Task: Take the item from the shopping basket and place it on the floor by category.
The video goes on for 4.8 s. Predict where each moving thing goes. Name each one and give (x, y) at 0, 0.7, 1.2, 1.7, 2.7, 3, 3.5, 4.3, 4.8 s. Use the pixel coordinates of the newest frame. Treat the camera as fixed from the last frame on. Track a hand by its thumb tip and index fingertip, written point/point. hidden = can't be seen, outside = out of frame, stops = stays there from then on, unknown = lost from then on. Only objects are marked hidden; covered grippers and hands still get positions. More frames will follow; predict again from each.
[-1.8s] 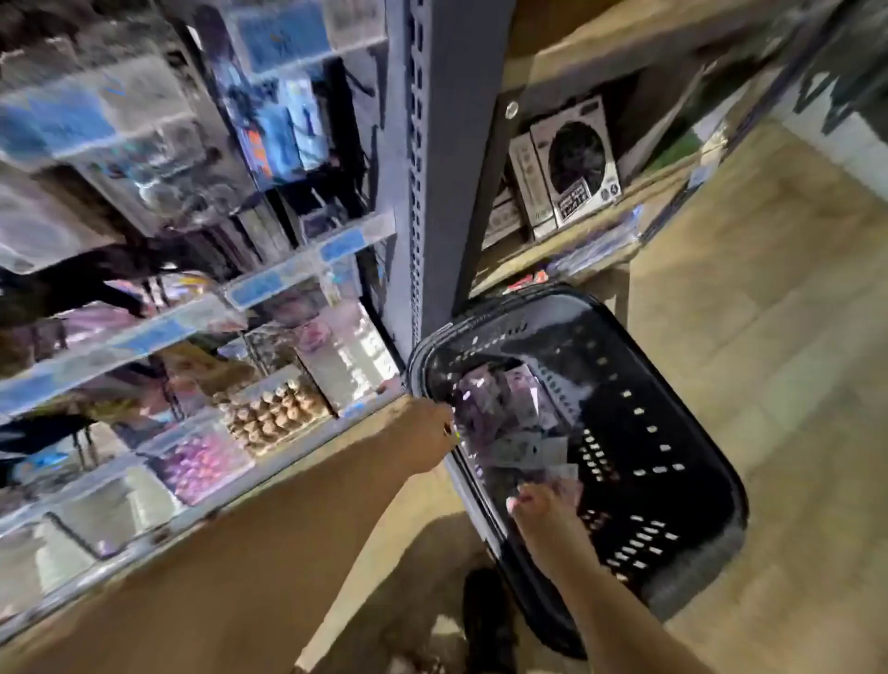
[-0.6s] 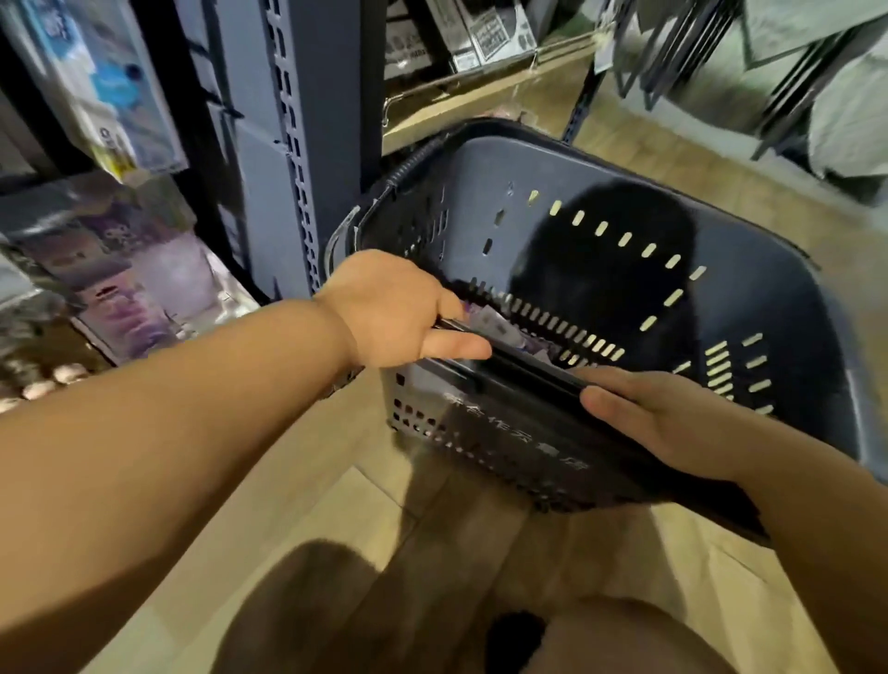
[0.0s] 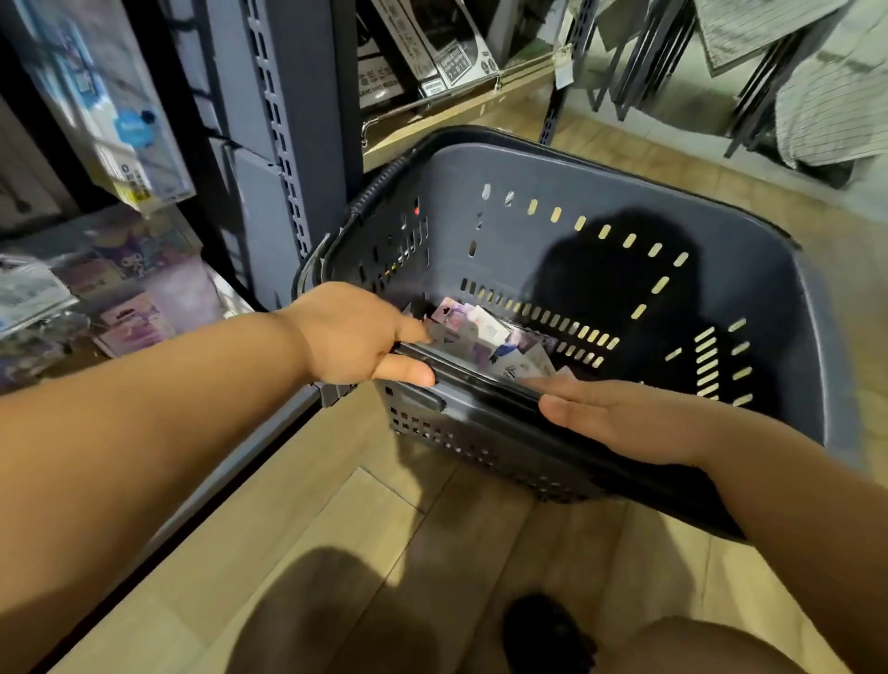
black shopping basket: (583, 327) (650, 416) (605, 402) (555, 366) (540, 346) (525, 345) (512, 336) (214, 572) (214, 572)
purple pen pack: hidden hidden hidden hidden hidden hidden hidden (386, 280) (311, 276)
purple pen pack with white back: hidden hidden hidden hidden hidden hidden hidden (438, 286) (424, 261)
pink eraser pack: hidden hidden hidden hidden hidden hidden hidden (455, 377) (467, 340)
pink eraser pack: hidden hidden hidden hidden hidden hidden hidden (432, 427) (434, 387)
left hand: (435, 376)/(428, 359) (465, 474)/(429, 462) (427, 438)/(379, 471) (420, 404)/(399, 406) (409, 413)/(381, 422) (409, 408)/(382, 410) (410, 407)/(380, 412) (442, 326)/(379, 333) (441, 304)/(426, 313)
right hand: (539, 400)/(505, 374) (520, 509)/(509, 490) (474, 400)/(490, 400) (466, 381)/(456, 365) (442, 386)/(482, 320) (414, 406)/(451, 337) (444, 383)/(462, 364) (479, 369)/(453, 341) (479, 322)/(464, 318)

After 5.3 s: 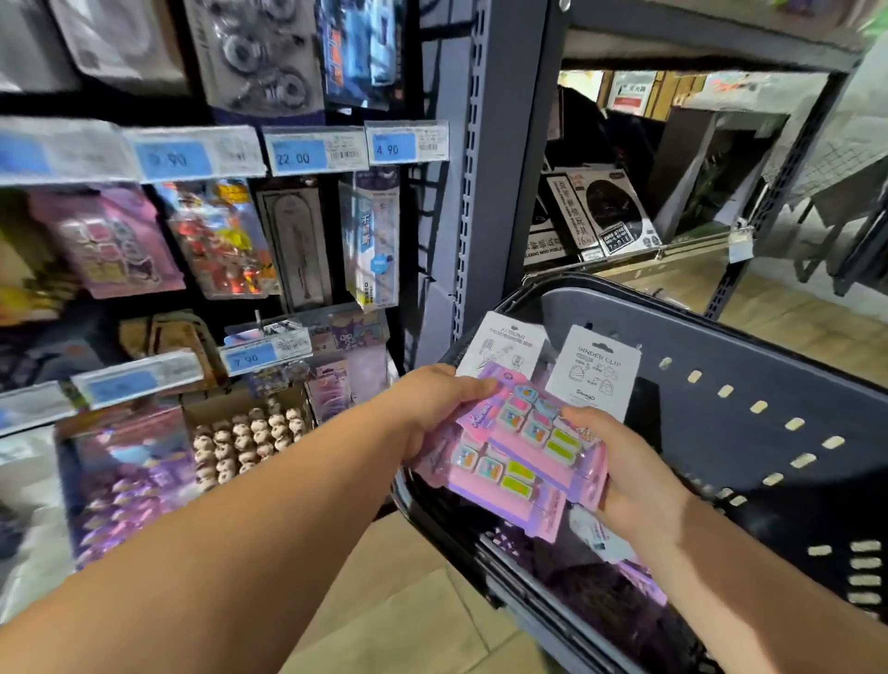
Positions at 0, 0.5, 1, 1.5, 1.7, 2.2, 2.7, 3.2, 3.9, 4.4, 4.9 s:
binder clip pack: (590, 389) (223, 362) (47, 568) (91, 583) (16, 632) (16, 639) outside outside (1, 669) outside outside
pink eraser pack: hidden hidden hidden (184, 595) (144, 659) (138, 656) outside (110, 591) (97, 603) outside outside
purple pen pack: (373, 352) (275, 322) (150, 483) (185, 532) (111, 591) (113, 588) (72, 633) (67, 630) (41, 666) (14, 672) outside
purple pen pack with white back: (499, 353) (220, 363) (72, 533) (64, 586) (54, 570) (35, 568) (60, 569) (78, 560) (54, 570) (34, 582) (24, 637)
pink eraser pack: (534, 432) (281, 446) (99, 645) (100, 670) (104, 659) (75, 664) outside outside outside outside outside
pink eraser pack: (497, 479) (238, 527) outside outside outside outside outside outside outside outside outside
left hand: (503, 392)/(486, 398) (223, 415)/(243, 429) (38, 615)/(66, 589) (50, 656)/(55, 646) (72, 636)/(78, 626) (59, 635)/(88, 621) (88, 671)/(123, 641) (100, 670)/(127, 640) outside outside/(85, 666) outside
right hand: (556, 411)/(542, 413) (290, 417)/(304, 384) (193, 541)/(208, 522) (227, 544)/(232, 529) (183, 589)/(182, 571) (179, 588)/(185, 569) (126, 629)/(162, 604) (159, 608)/(187, 571) (194, 592)/(175, 589) (153, 610)/(137, 620) (168, 608)/(152, 620)

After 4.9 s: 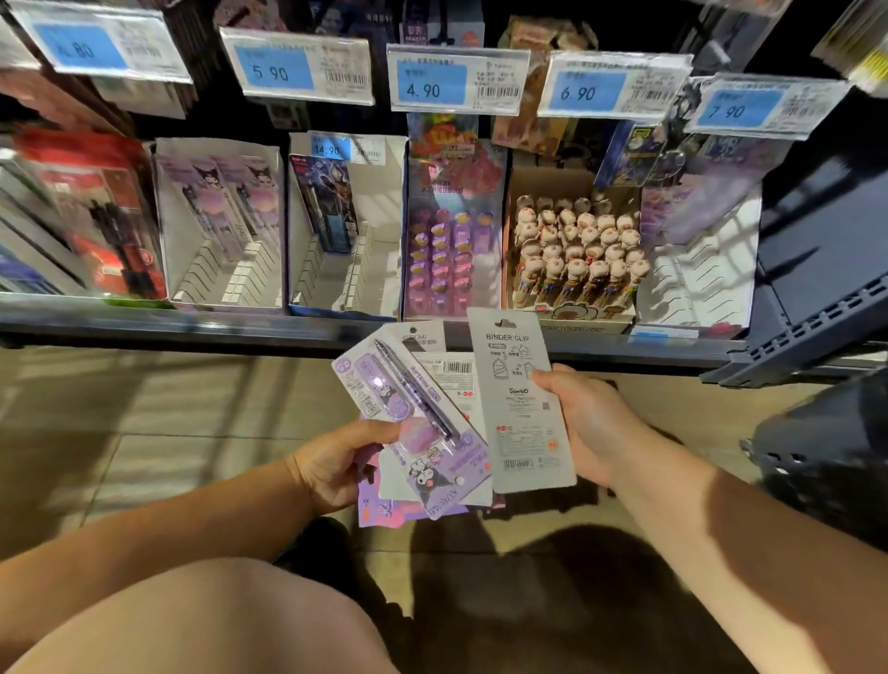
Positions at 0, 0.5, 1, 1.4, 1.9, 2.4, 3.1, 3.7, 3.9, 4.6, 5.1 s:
binder clip pack: (520, 400) (551, 427) (567, 415) (596, 427) (604, 479) (552, 447) stops
pink eraser pack: (447, 389) (467, 401) (470, 391) (469, 402) (456, 410) (477, 412) (494, 412) (507, 402) (518, 391) (495, 400) (504, 385)
purple pen pack: (412, 417) (429, 431) (432, 421) (426, 430) (414, 436) (435, 432) (431, 429) (412, 422) (396, 424) (374, 411) (375, 415)
purple pen pack with white back: (419, 336) (429, 346) (439, 330) (438, 340) (429, 349) (451, 350) (437, 352) (419, 348) (406, 348) (379, 337) (382, 337)
pink eraser pack: (377, 489) (384, 498) (387, 487) (381, 490) (374, 492) (388, 482) (401, 479) (385, 469) (371, 471) (369, 456) (365, 456)
pink eraser pack: (402, 514) (432, 523) (440, 514) (427, 523) (416, 524) (424, 517) (425, 506) (407, 499) (393, 499) (379, 487) (371, 490)
left hand: (415, 447)/(433, 426) (415, 474)/(441, 443) (421, 461)/(447, 435) (420, 461)/(431, 436) (406, 469)/(422, 448) (424, 460)/(438, 441) (425, 464)/(435, 444) (403, 459)/(417, 433) (386, 463)/(404, 432) (369, 450)/(385, 419) (366, 458)/(383, 427)
right hand: (528, 374)/(507, 375) (534, 388)/(525, 382) (553, 415)/(527, 380) (580, 356)/(532, 368) (573, 435)/(568, 441) (612, 430)/(629, 416) (490, 391)/(498, 383) (524, 377)/(523, 364) (536, 374)/(538, 356) (505, 416)/(500, 386) (510, 403)/(508, 373)

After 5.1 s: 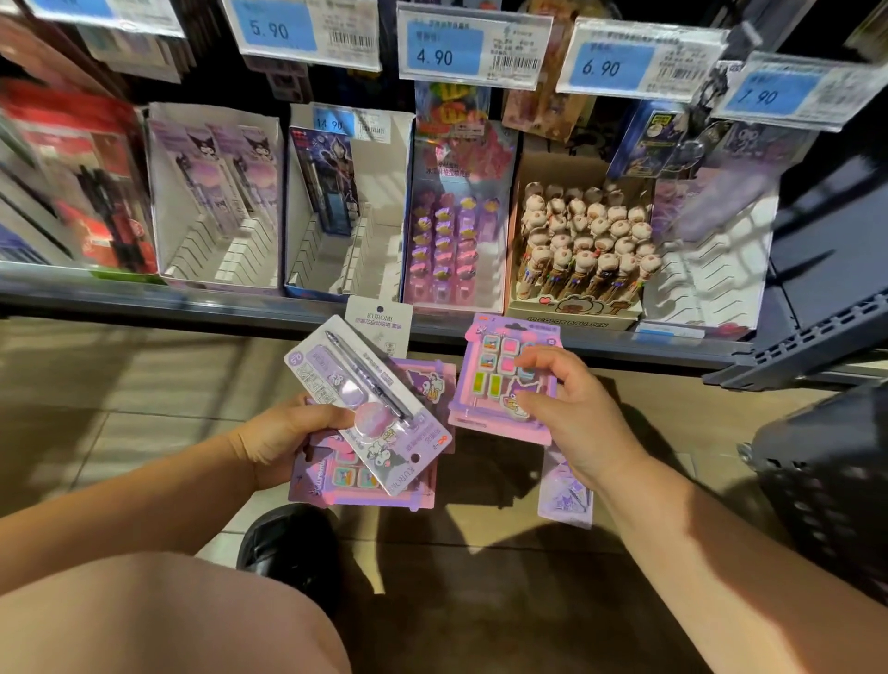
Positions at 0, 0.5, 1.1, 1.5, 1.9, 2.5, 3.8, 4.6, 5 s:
pink eraser pack: (505, 378) (477, 426) (460, 432) stops
purple pen pack: (369, 403) (344, 406) (376, 419) (386, 403) (436, 364) (410, 429) hidden (355, 463) (355, 463)
purple pen pack with white back: (380, 322) (357, 328) (394, 340) (406, 344) (382, 354) (259, 364) (411, 357) (438, 387) (418, 370)
pink eraser pack: (358, 445) (343, 447) (361, 451) (376, 459) (409, 435) (285, 427) (381, 415) (380, 442) (344, 410)
pink eraser pack: (362, 481) (343, 484) (365, 499) (374, 511) (374, 509) (257, 501) (359, 515) (352, 540) (314, 504)
left hand: (359, 447)/(378, 415) (329, 454)/(358, 421) (368, 457)/(391, 432) (375, 467)/(397, 436) (379, 454)/(402, 420) (264, 450)/(278, 422) (337, 441)/(372, 445) (330, 455)/(359, 483) (290, 423)/(323, 435)
right hand: (510, 397)/(510, 366) (501, 444)/(483, 399) (395, 443)/(416, 379) (427, 422)/(436, 394) (460, 396)/(462, 396) (431, 463)/(424, 457) (404, 367)/(410, 372) (443, 380)/(447, 387) (441, 367)/(435, 373)

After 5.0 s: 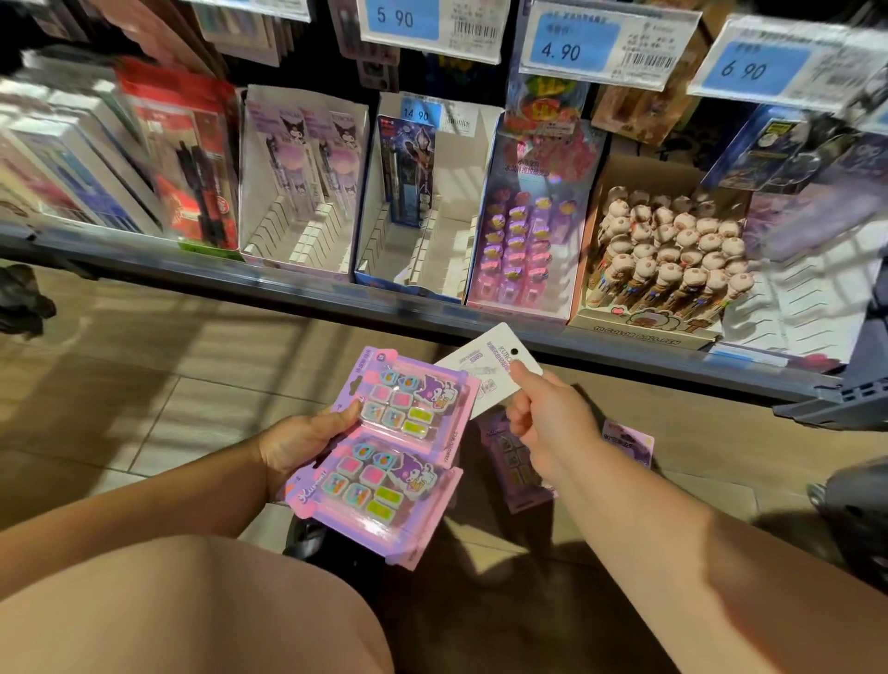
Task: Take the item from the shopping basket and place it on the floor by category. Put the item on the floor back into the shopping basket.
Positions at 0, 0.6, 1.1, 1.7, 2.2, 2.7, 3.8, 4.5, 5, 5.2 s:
purple pen pack with white back: (484, 370) (479, 405) (465, 424) (449, 413) (435, 403) stops
pink eraser pack: (407, 402) (340, 380) (347, 385) (420, 416) (575, 468) (597, 464) (543, 504) (543, 504) hidden hidden
pink eraser pack: (372, 491) (324, 459) (328, 466) (379, 501) (441, 512) (472, 500) (534, 451) (534, 470) stops
left hand: (357, 409)/(383, 423) (300, 394)/(323, 404) (307, 396)/(331, 410) (379, 418)/(390, 431) (442, 455)/(450, 443) (468, 456)/(465, 441) (479, 452)/(478, 442) (694, 375)/(692, 376) outside outside
right hand: (509, 369)/(503, 375) (498, 437)/(508, 432) (480, 463)/(485, 445) (459, 413)/(464, 414) (597, 484)/(590, 478) (622, 482)/(620, 477) (567, 460)/(571, 454) (778, 326)/(753, 334) outside outside

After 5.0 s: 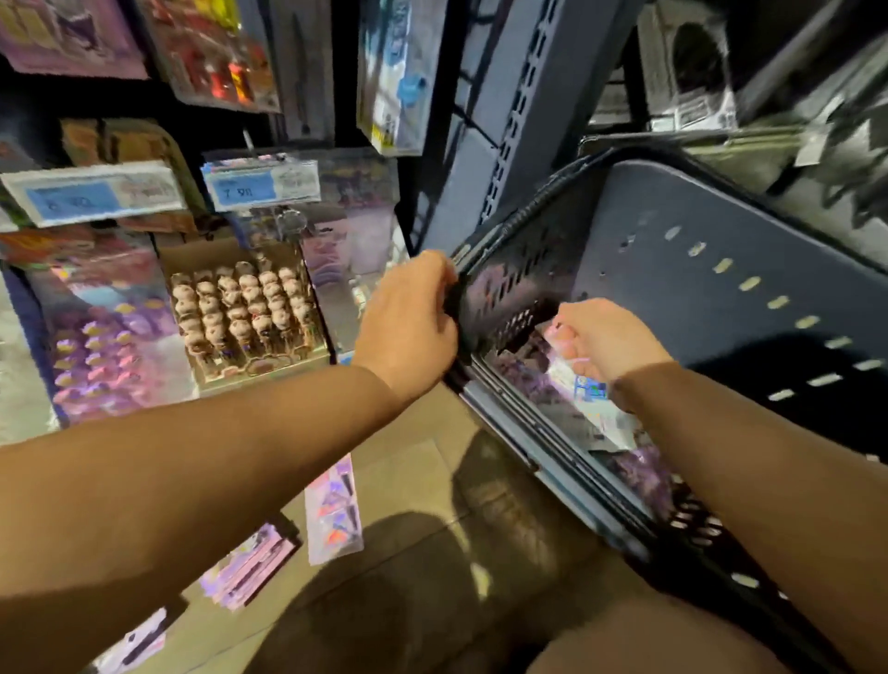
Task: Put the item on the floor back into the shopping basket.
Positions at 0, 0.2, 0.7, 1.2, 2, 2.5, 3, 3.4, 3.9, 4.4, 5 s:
black shopping basket: (680, 382) (705, 388) (693, 386) (693, 387) (698, 394) stops
pink eraser pack: hidden hidden (583, 429) (576, 419) (574, 335) (561, 302) (566, 262) (597, 299) (595, 307) (567, 254) (567, 247)
pink eraser pack: hidden hidden hidden (611, 475) (611, 475) (616, 373) (602, 299) (578, 344) (576, 353) (573, 315) (554, 292)
pink eraser pack: hidden hidden hidden hidden (674, 499) (674, 499) (674, 499) (674, 499) (651, 485) (727, 332) (703, 335)
left hand: (428, 310)/(448, 285) (540, 341)/(537, 320) (556, 369)/(540, 351) (560, 369)/(545, 355) (553, 352)/(536, 344) (543, 317)/(527, 317) (607, 302)/(569, 303) (576, 367)/(547, 327) (573, 376)/(543, 336) (582, 341)/(546, 311) (590, 354)/(546, 312)
right hand: (559, 311)/(556, 321) (590, 395)/(586, 409) (603, 438)/(640, 428) (602, 416)/(605, 429) (644, 328)/(599, 362) (615, 371)/(603, 366) (584, 309)/(583, 299) (613, 432)/(622, 446) (631, 460)/(626, 447) (656, 313)/(618, 307) (606, 288)/(618, 291)

